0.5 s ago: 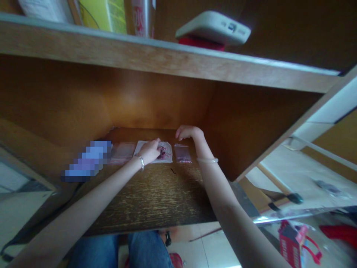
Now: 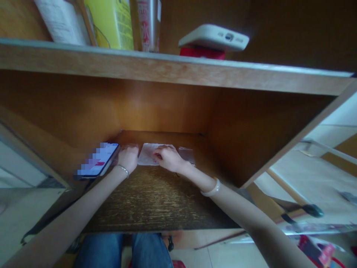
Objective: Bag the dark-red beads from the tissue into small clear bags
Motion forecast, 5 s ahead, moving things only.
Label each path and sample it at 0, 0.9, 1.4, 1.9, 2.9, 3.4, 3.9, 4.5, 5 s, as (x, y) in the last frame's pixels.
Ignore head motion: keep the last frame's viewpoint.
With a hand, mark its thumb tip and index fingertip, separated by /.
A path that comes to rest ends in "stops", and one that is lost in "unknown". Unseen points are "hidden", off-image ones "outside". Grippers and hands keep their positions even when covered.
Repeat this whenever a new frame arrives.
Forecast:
small clear zip bag: (141, 150) (168, 143) (170, 150) (168, 145) (169, 146) (171, 150) (174, 153) stops
small clear zip bag: hidden (161, 151) (159, 154) (127, 152) stops
left hand: (135, 153)/(136, 152) (164, 142)/(161, 140) (165, 143)/(162, 143) (125, 143)/(127, 144) (166, 160)/(173, 152) (164, 161)/(172, 153) (165, 161)/(169, 157) stops
right hand: (156, 156)/(155, 160) (162, 162)/(164, 152) (168, 158)/(165, 156) (172, 156)/(171, 154) (173, 154)/(170, 154) (170, 157)/(167, 158) (169, 159)/(168, 161) stops

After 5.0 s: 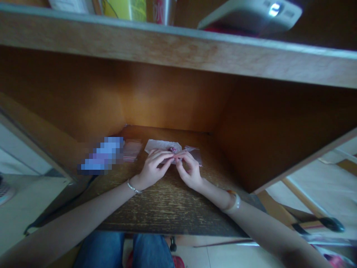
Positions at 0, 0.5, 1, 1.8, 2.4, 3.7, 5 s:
small clear zip bag: (181, 153) (177, 156) (173, 150) (175, 153) (160, 149) (164, 157) (155, 150)
left hand: (172, 161)/(176, 157) (171, 162)/(172, 164) (168, 158)/(165, 163) (169, 164)/(177, 146) (169, 154)/(159, 136) (174, 162)/(169, 151) (163, 150)/(159, 142)
right hand: (177, 161)/(174, 160) (175, 162)/(174, 164) (176, 159)/(178, 163) (171, 162)/(170, 152) (181, 154)/(178, 155) (178, 155)/(176, 151) (180, 153)/(178, 154)

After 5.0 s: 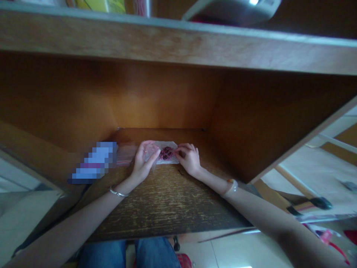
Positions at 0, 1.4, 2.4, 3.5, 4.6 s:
left hand: (158, 151)/(154, 143) (157, 150)/(156, 144) (148, 145)/(150, 144) (156, 148)/(154, 144) (154, 147)/(152, 144)
right hand: (176, 152)/(174, 153) (155, 127)/(154, 129) (159, 159)/(158, 161) (156, 134)/(155, 134) (157, 159)/(157, 157)

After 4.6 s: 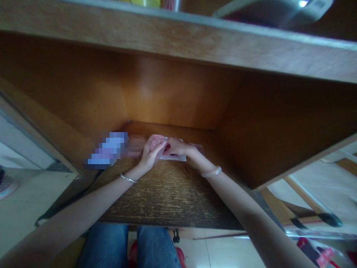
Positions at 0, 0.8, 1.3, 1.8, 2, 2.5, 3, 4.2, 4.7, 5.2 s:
right hand: (165, 154)/(165, 153) (172, 136)/(171, 136) (169, 124)/(169, 125) (165, 131)/(164, 133) (169, 131)/(168, 134) (163, 153)/(167, 154) (166, 154)/(167, 154) (165, 130)/(164, 132) (169, 151)/(168, 151) (169, 145)/(169, 145)

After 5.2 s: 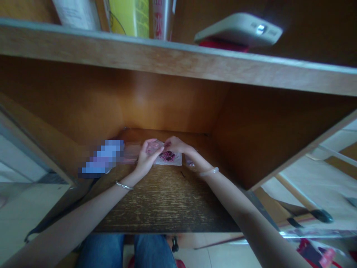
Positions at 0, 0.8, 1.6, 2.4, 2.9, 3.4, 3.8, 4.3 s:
left hand: (163, 148)/(156, 141) (163, 149)/(155, 142) (150, 142)/(149, 144) (151, 142)/(150, 145) (151, 142)/(150, 145) (154, 143)/(154, 146) (155, 144)/(155, 147) (159, 146)/(158, 149)
right hand: (165, 151)/(165, 150) (157, 147)/(158, 148) (164, 141)/(159, 135) (166, 143)/(165, 144) (166, 143)/(165, 143) (165, 144)/(163, 146) (163, 146)/(162, 147) (159, 148)/(161, 150)

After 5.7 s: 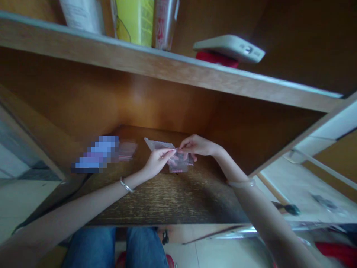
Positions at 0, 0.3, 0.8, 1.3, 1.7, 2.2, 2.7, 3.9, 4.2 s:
small clear zip bag: (178, 161) (188, 161) (187, 155) stops
small clear zip bag: (127, 150) (127, 150) (127, 150) (127, 150) (123, 150) (123, 149) (144, 150) (152, 144) (155, 144)
left hand: (175, 152)/(178, 153) (187, 152)/(189, 152) (176, 150)/(176, 144) (158, 146)/(161, 144) (133, 150)/(134, 148) (133, 147)/(133, 147) (146, 146)/(148, 141) (152, 151)/(150, 147) (151, 151)/(154, 149)
right hand: (179, 153)/(181, 156) (191, 154)/(190, 154) (190, 152)/(188, 149) (185, 151)/(182, 142) (152, 154)/(148, 151) (146, 160)/(142, 160) (141, 162)/(141, 157) (154, 149)/(153, 150) (155, 149)/(154, 150)

